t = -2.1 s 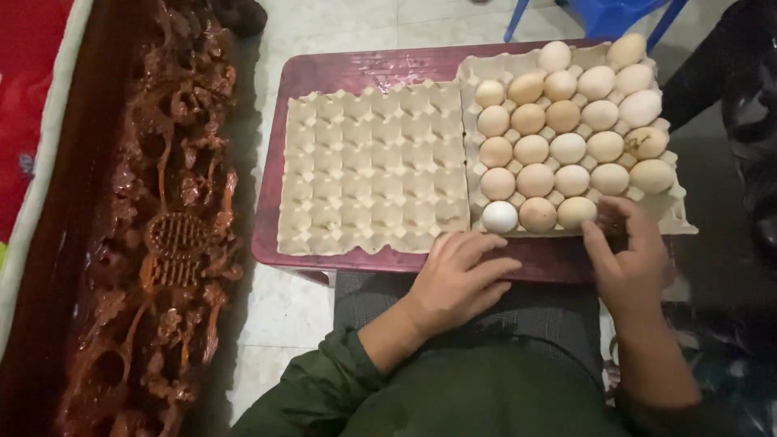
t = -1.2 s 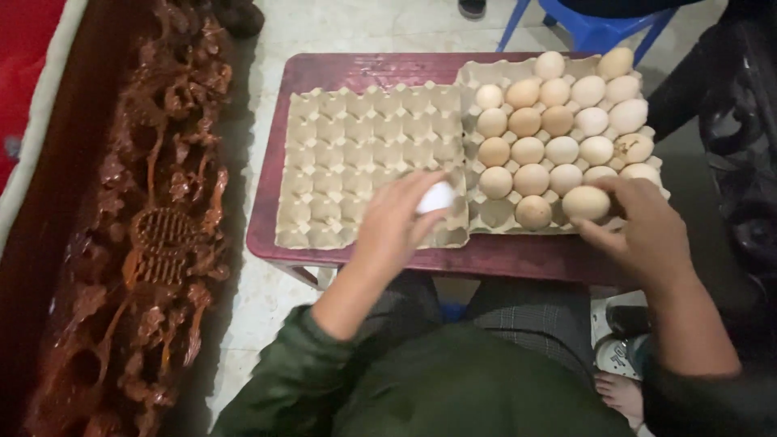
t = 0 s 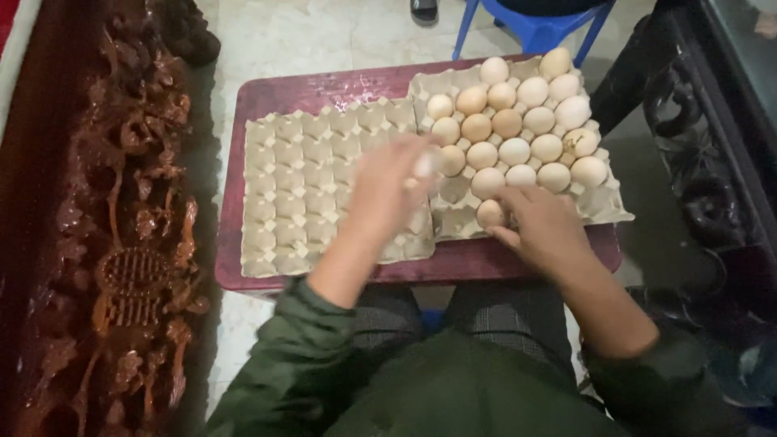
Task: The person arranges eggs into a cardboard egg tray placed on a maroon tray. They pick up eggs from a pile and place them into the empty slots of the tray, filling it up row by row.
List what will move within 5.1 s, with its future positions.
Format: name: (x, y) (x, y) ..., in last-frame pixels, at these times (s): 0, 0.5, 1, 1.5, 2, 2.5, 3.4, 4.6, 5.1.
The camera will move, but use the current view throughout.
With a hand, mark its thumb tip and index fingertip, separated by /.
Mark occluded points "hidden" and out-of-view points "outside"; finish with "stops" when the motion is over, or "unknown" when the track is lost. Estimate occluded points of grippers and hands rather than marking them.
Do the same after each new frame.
beige egg: (425, 166) (379, 196) stops
mottled tan egg: (490, 215) (490, 215) (490, 215) (501, 217) (372, 164) (376, 164) hidden (376, 171) (376, 171)
pale pinkish egg: (521, 177) (521, 177) (521, 177) (521, 177) (520, 184) (412, 157) (408, 168) stops
tan egg: (450, 160) (450, 160) (450, 160) (450, 160) (450, 160) (438, 150) (414, 130) (373, 144) (373, 144)
beige egg: (488, 183) (488, 183) (488, 183) (488, 183) (488, 183) (488, 183) (488, 183) (400, 137) (400, 137)
cream egg: (446, 131) (446, 131) (446, 131) (446, 131) (446, 131) (446, 131) (446, 131) hidden (392, 91)
left hand: (439, 181)/(441, 139) (387, 201)/(385, 182) (505, 239)/(512, 198) (501, 235)/(502, 198) (383, 174)/(367, 151) (374, 168)/(367, 148) (421, 141)/(427, 101) (456, 124)/(454, 121) (403, 106)/(393, 69)
right hand: (491, 232)/(492, 197) (488, 235)/(489, 197) (499, 240)/(508, 204) (537, 205)/(540, 171) (523, 197)/(515, 169) (404, 175)/(405, 139) (482, 188)/(495, 164) (490, 175)/(485, 141) (486, 165)/(470, 133)

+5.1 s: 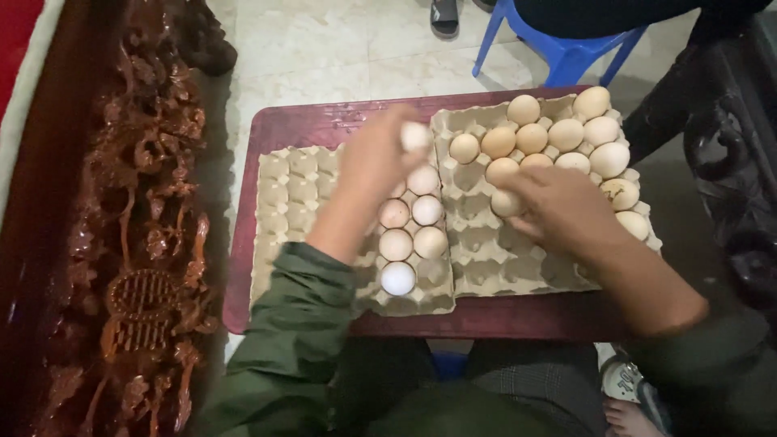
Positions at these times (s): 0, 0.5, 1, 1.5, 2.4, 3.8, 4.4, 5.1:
cream egg: (414, 137) (388, 152) stops
cream egg: (506, 203) (420, 149) stops
small cream egg: (464, 148) (468, 148) (472, 147) (357, 161) stops
tan egg: (498, 142) (498, 142) (493, 144) (465, 125) (360, 187) stops
cream egg: (523, 109) (523, 109) (523, 109) (524, 109) (524, 110) (359, 216) stops
large beige egg: (591, 103) (591, 103) (591, 103) (591, 103) (590, 98) hidden (328, 220) (328, 220)
tan egg: (501, 171) (501, 171) (501, 171) (501, 171) (501, 171) (501, 171) (503, 163) (329, 255)
left hand: (426, 158)/(417, 118) (388, 154)/(383, 136) (471, 142)/(469, 134) (361, 169)/(362, 146) (537, 109)/(534, 86) (366, 221)/(362, 184) (501, 175)/(510, 143) (332, 262)/(326, 236)
right hand: (514, 220)/(498, 186) (421, 156)/(420, 140) (493, 153)/(481, 129) (455, 145)/(458, 114) (575, 98)/(588, 86) (476, 186)/(473, 153) (518, 148)/(523, 127) (526, 154)/(521, 137)

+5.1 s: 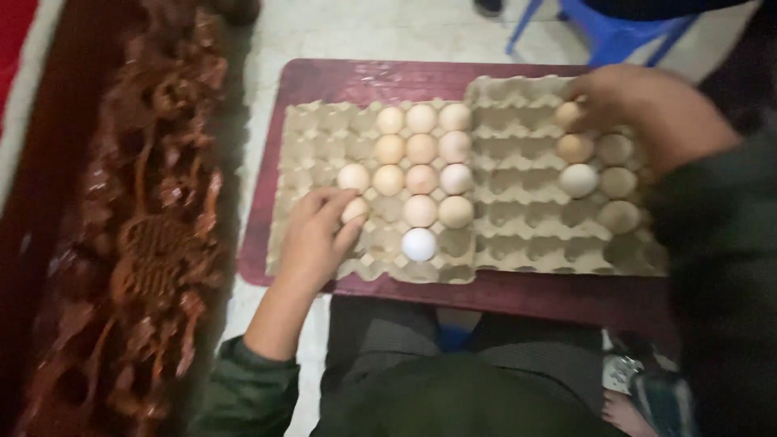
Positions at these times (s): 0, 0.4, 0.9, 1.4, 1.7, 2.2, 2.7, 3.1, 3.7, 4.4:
beige egg: (569, 115) (569, 116) (630, 81) (693, 237) hidden hidden hidden hidden (397, 138) (358, 150)
tan egg: (575, 147) (575, 147) (575, 147) (582, 147) (550, 143) hidden hidden hidden (331, 243) hidden
off-white egg: (578, 180) (578, 180) (578, 180) (578, 180) (578, 180) (492, 191) (381, 206) stops
cream egg: (619, 216) (619, 216) (619, 216) (619, 216) (619, 216) (609, 211) (596, 205) (408, 239) (386, 244) (386, 244)
left hand: (360, 219)/(356, 192) (413, 202)/(412, 174) (572, 169)/(588, 136) (597, 154)/(619, 119) (585, 109)/(590, 119) (581, 181)/(573, 184) (393, 228)/(384, 194) (377, 231)/(369, 183) (346, 233)/(327, 206) (351, 137)/(351, 126)
right hand: (569, 129)/(565, 111) (564, 137)/(572, 110) (650, 86)/(638, 81) (677, 229)/(673, 207) (629, 233)/(641, 216) (630, 232)/(634, 212) (596, 236)/(598, 201) (414, 269)/(401, 228) (386, 158)/(372, 118) (577, 145)/(591, 114)

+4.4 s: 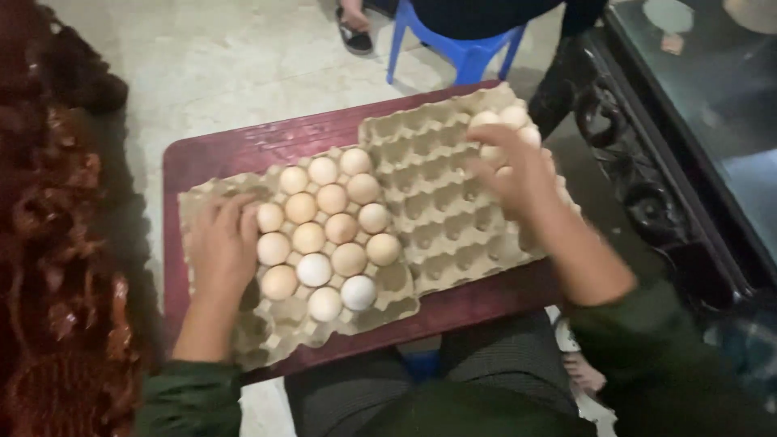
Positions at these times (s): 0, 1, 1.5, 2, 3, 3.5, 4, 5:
cream egg: hidden hidden (260, 176) (223, 202) (230, 197) stops
large beige egg: hidden (594, 174) hidden hidden hidden (208, 267) stops
dirt-stained egg: (537, 170) (537, 170) (528, 172) (488, 157) (310, 230) (243, 257) stops
beige egg: (514, 117) (514, 117) (514, 117) (514, 117) (514, 117) (512, 116) (515, 112) (564, 146)
cream egg: (484, 123) (484, 123) (484, 123) (484, 123) (484, 123) (484, 123) (487, 126) (313, 230)
left hand: (254, 208)/(252, 197) (509, 180)/(510, 171) (293, 185)/(266, 157) (224, 205)/(210, 184) (128, 281)/(161, 254) (224, 198)/(222, 167) (490, 138)/(492, 111) (514, 160)/(497, 153)
right hand: (463, 162)/(465, 133) (577, 166)/(579, 157) (536, 201)/(518, 156) (456, 191)/(447, 150) (185, 293)/(171, 282) (508, 112)/(516, 90) (522, 103)/(526, 89) (534, 158)/(531, 130)

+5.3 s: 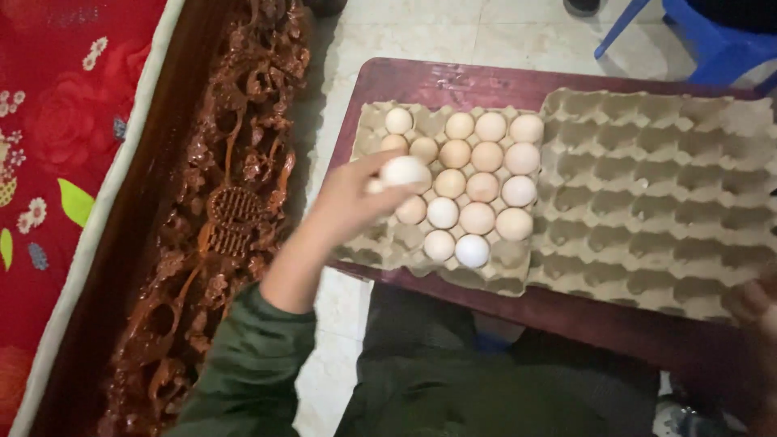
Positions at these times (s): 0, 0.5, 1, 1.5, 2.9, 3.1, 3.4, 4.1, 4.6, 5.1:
bright white egg: (472, 251) (472, 251) (472, 251) (472, 251) (477, 257) (520, 251) (619, 243) stops
off-white egg: (442, 212) (442, 212) (442, 212) (442, 212) (442, 212) (442, 212) (445, 211) (453, 209) (464, 210) (579, 202)
cream egg: (438, 245) (438, 245) (438, 245) (438, 245) (438, 245) (443, 249) (518, 240) (572, 234) stops
beige egg: (727, 232) (557, 273) hidden hidden (373, 229) stops
large pale egg: (692, 207) (519, 251) (390, 241) (413, 238) stops
cream egg: (375, 186) (329, 196) (350, 200) stops
pale cream egg: (404, 174) (382, 201) stops
left hand: (418, 188)/(407, 150) (348, 189)/(343, 162) (335, 174)/(338, 165) (312, 170)/(319, 168) (441, 272)/(455, 238) (442, 276)/(454, 241) (523, 268)/(539, 232) (445, 234)/(462, 201) (474, 241)/(482, 202) (583, 210)/(598, 189)
right hand: (734, 291)/(743, 296) (512, 278)/(517, 230) (401, 246)/(397, 229) (339, 242)/(336, 233) (477, 272)/(476, 242) (508, 274)/(525, 245) (604, 258)/(641, 233) stops

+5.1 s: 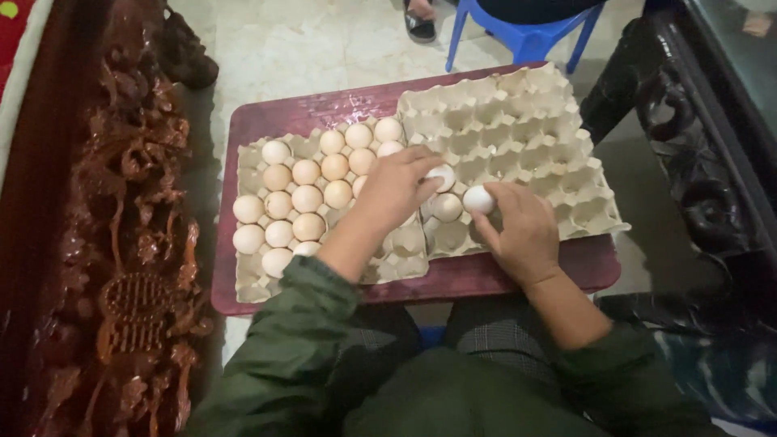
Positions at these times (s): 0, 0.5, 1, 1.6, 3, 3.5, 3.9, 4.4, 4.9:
cream egg: (397, 213) (394, 214) (468, 138) (464, 142) stops
beige egg: (370, 217) (372, 216) (396, 163) (432, 147) stops
mottled tan egg: (366, 189) (366, 189) (366, 186) (366, 183) (428, 124) stops
pale pinkish egg: (397, 183) (397, 183) (396, 182) (394, 182) hidden hidden (458, 118) stops
beige egg: (390, 151) (390, 151) (390, 151) (390, 151) (390, 151) (405, 124) (487, 112) stops
cream egg: (388, 130) (388, 130) (388, 130) (388, 130) (388, 130) (386, 126) (393, 103) (454, 89) (444, 89)
left hand: (439, 181)/(444, 160) (369, 232)/(381, 199) (407, 179)/(402, 139) (378, 190)/(381, 160) (391, 101)/(397, 83) (385, 140)/(396, 113) (397, 121)/(402, 90) (451, 93)/(459, 76) (361, 182)/(371, 155)
right hand: (471, 212)/(488, 184) (398, 218)/(386, 200) (461, 150)/(473, 120) (410, 192)/(399, 157) (418, 130)/(419, 103) (405, 141)/(401, 103) (480, 118)/(492, 94) (487, 121)/(504, 89) (464, 120)/(470, 94)

